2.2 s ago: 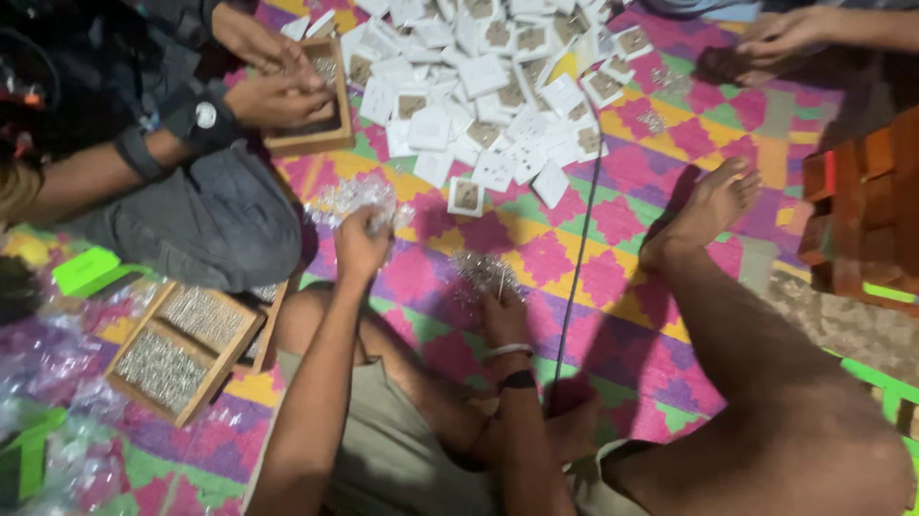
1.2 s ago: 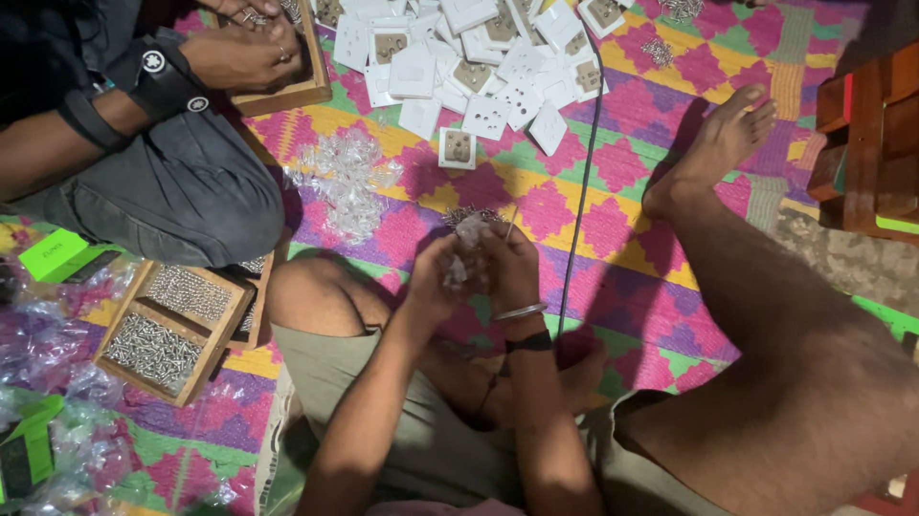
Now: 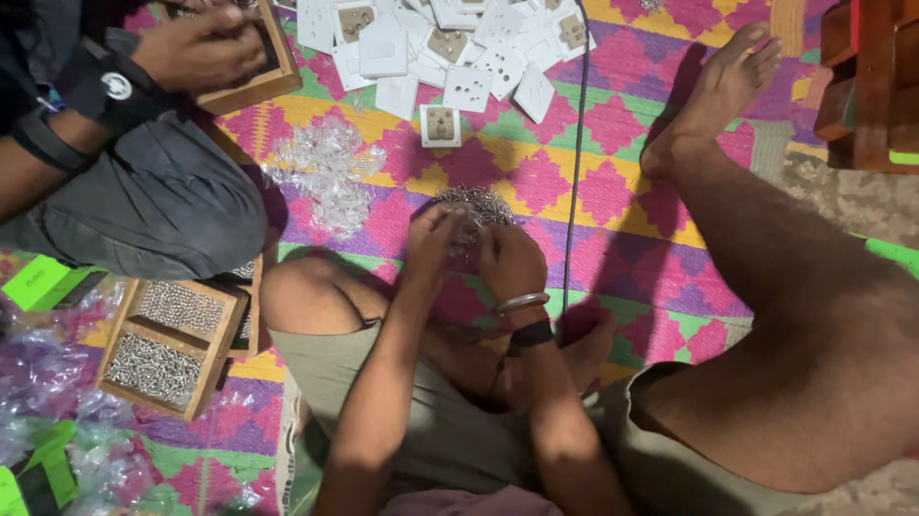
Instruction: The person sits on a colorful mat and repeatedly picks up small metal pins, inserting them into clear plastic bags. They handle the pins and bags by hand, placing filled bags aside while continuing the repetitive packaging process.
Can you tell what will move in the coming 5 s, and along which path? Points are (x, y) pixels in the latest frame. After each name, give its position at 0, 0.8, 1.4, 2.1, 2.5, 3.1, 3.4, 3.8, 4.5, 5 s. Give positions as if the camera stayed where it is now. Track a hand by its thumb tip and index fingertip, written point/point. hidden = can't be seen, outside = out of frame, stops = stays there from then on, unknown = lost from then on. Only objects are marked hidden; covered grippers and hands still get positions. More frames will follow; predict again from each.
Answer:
small clear plastic pin bag: (465, 229) (475, 227) (482, 235) (468, 236) (458, 233) (465, 228) (466, 226) (419, 219) hidden hidden
small clear plastic pin bag: hidden hidden hidden hidden hidden hidden hidden hidden (444, 234) (468, 223)
left hand: (461, 213)/(466, 209) (473, 221)/(476, 213) (480, 234)/(480, 229) (458, 227)/(465, 227) (445, 216)/(450, 221) (459, 218)/(460, 217) (452, 220)/(456, 219) (381, 244)/(386, 237) (412, 214)/(443, 203) (459, 216)/(472, 216)
right hand: (487, 228)/(491, 235) (490, 230)/(495, 237) (500, 238)/(504, 238) (469, 239)/(471, 243) (463, 242)/(466, 250) (479, 236)/(472, 250) (477, 236)/(475, 245) (487, 224)/(479, 236) (464, 229)/(472, 220) (471, 225)/(477, 224)

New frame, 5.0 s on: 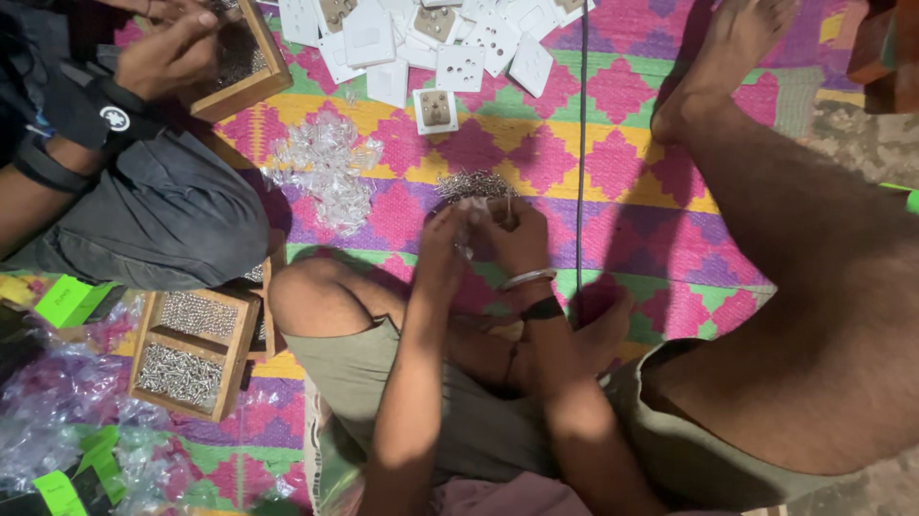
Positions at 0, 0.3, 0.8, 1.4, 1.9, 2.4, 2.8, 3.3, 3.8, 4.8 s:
small clear plastic pin bag: (472, 209) (472, 211) (474, 209) (472, 205) (477, 227) (472, 219) (466, 221) (477, 212) (485, 210) (342, 294)
left hand: (463, 202)/(477, 201) (464, 206)/(470, 208) (467, 211)/(470, 207) (463, 205)/(468, 204) (474, 226)/(476, 223) (460, 210)/(466, 212) (452, 206)/(456, 206) (466, 202)/(470, 199) (471, 208)/(473, 202) (309, 306)/(319, 291)
right hand: (475, 211)/(482, 209) (482, 216)/(482, 215) (487, 211)/(489, 206) (485, 220)/(489, 223) (524, 201)/(528, 210) (476, 226)/(476, 232) (475, 231)/(476, 240) (485, 220)/(480, 233) (508, 200)/(488, 223) (512, 200)/(507, 212)

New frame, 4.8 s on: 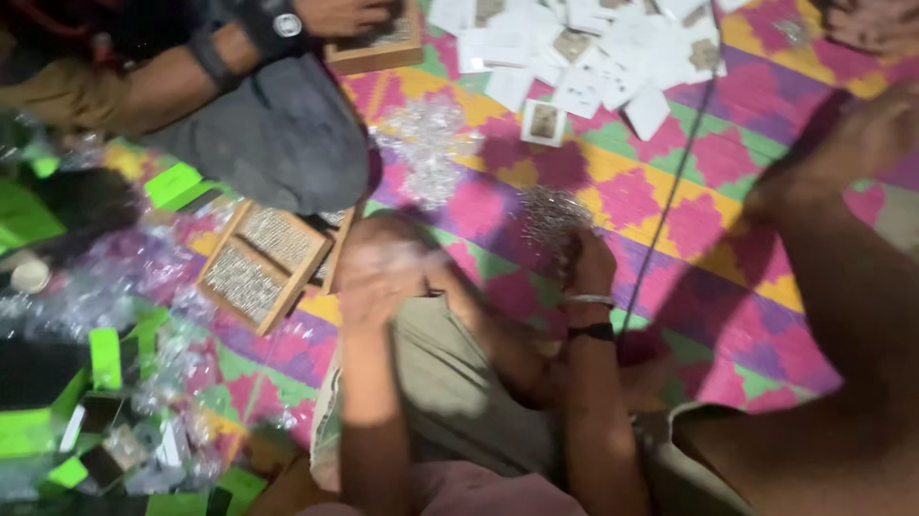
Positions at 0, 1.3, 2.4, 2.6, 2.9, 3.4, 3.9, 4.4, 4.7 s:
thin metal pick: hidden (585, 215) (586, 218) (583, 218) (579, 219) (573, 220) (567, 220) (561, 236) (581, 238)
small clear plastic pin bag: hidden (549, 220) (543, 225) (538, 227) (539, 220) (544, 229) (540, 227) (537, 238) (532, 220)
left hand: (375, 260)/(388, 250) (538, 220)/(544, 214) (536, 225)/(538, 221) (533, 223)/(533, 224) (530, 217)/(536, 215) (538, 221)/(542, 216) (527, 224)/(533, 223) (527, 222)/(531, 221) (517, 208)/(521, 206)
right hand: (581, 228)/(572, 238) (557, 221)/(551, 223) (554, 228)/(554, 222) (553, 228)/(552, 225) (555, 226)/(557, 234) (554, 235)/(560, 243) (553, 230)/(560, 230) (540, 243)/(544, 249) (559, 242)/(555, 248)

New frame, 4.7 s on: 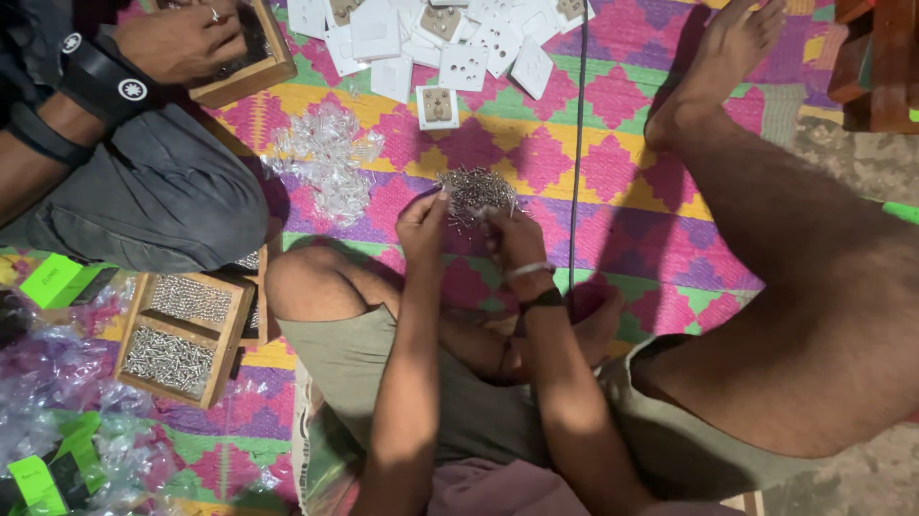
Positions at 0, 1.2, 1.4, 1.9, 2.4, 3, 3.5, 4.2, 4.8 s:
thin metal pick: (511, 209) hidden hidden hidden (502, 202) (508, 198) hidden hidden (490, 212)
small clear plastic pin bag: hidden (183, 437) (295, 327) (437, 223) (468, 212) (470, 208) (465, 208) (479, 215) (473, 218)
left hand: (441, 197)/(445, 194) (124, 426)/(125, 392) (218, 324)/(245, 275) (380, 198)/(432, 164) (464, 201)/(468, 206) (469, 210)/(467, 200) (457, 204)/(455, 195) (469, 210)/(469, 199) (462, 211)/(468, 212)
right hand: (492, 218)/(489, 226) (505, 157)/(487, 175) (473, 185)/(476, 195) (444, 235)/(447, 224) (477, 216)/(475, 214) (481, 203)/(479, 205) (480, 216)/(488, 218) (496, 215)/(500, 213) (472, 223)/(475, 227)

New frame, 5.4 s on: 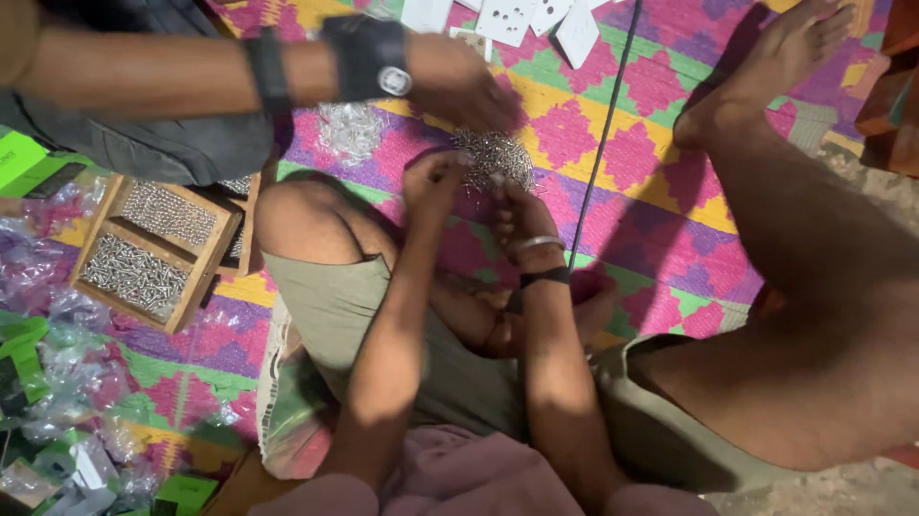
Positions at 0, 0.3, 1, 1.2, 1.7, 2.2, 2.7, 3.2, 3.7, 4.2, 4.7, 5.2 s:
thin metal pick: hidden hidden hidden hidden (519, 167) (513, 170) (512, 167) (496, 165) (525, 149) (534, 155) (520, 169) hidden
bunch of clear plastic pin bags: hidden hidden hidden hidden (354, 119) (336, 111) (321, 115) (428, 166) (448, 181) (472, 189) (468, 182) (463, 176)
left hand: (461, 166)/(461, 157) (465, 186)/(458, 181) (85, 359)/(80, 327) (232, 261)/(237, 246) (372, 143)/(375, 137) (328, 108)/(322, 91) (292, 97)/(305, 89) (402, 136)/(426, 127) (437, 151)/(461, 147) (476, 153)/(488, 157) (483, 162)/(483, 168) (475, 156)/(475, 159)
right hand: (505, 183)/(502, 190) (510, 191)/(507, 204) (503, 166)/(505, 183) (504, 167)/(499, 180) (497, 168)/(497, 183) (491, 167)/(490, 181) (486, 169)/(483, 181) (466, 170)/(471, 161) (492, 173)/(492, 168) (509, 172)/(508, 175) (496, 172)/(495, 178) (507, 161)/(516, 183)

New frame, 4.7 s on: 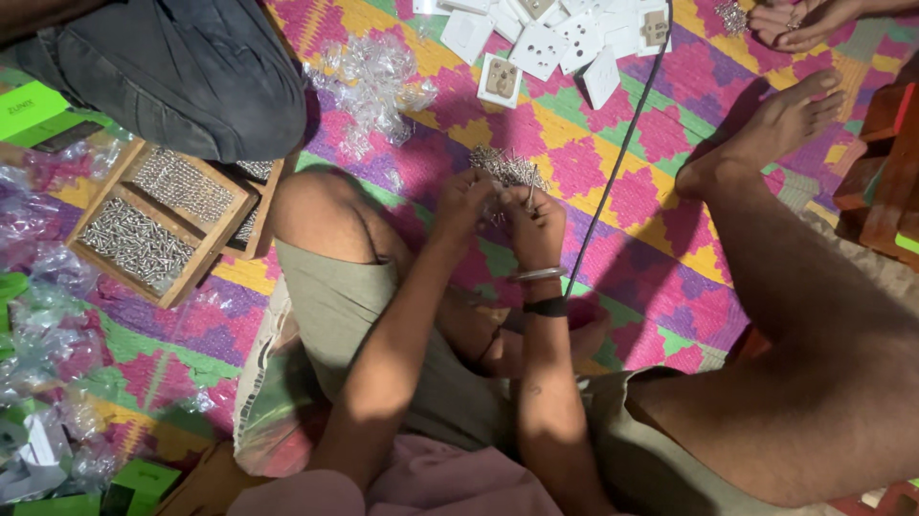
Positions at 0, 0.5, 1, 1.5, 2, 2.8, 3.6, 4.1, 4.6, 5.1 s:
bunch of clear plastic pin bags: (480, 199) (477, 192) (473, 186) (460, 195) (464, 195) (469, 195) (447, 196) (232, 261) (461, 203) (476, 209)
left hand: (497, 182)/(496, 187) (491, 176)/(490, 178) (502, 181)/(501, 181) (485, 193)/(488, 191) (493, 187)/(492, 192) (502, 183)/(499, 185) (476, 199)/(476, 198) (171, 224)/(196, 249) (446, 166)/(482, 155) (474, 174)/(495, 166)
right hand: (508, 193)/(506, 199) (521, 184)/(526, 207) (514, 200)/(517, 206) (539, 185)/(536, 198) (498, 207)/(502, 211) (510, 204)/(503, 211) (532, 194)/(519, 202) (511, 182)/(505, 199) (486, 206)/(493, 190) (500, 190)/(495, 188)

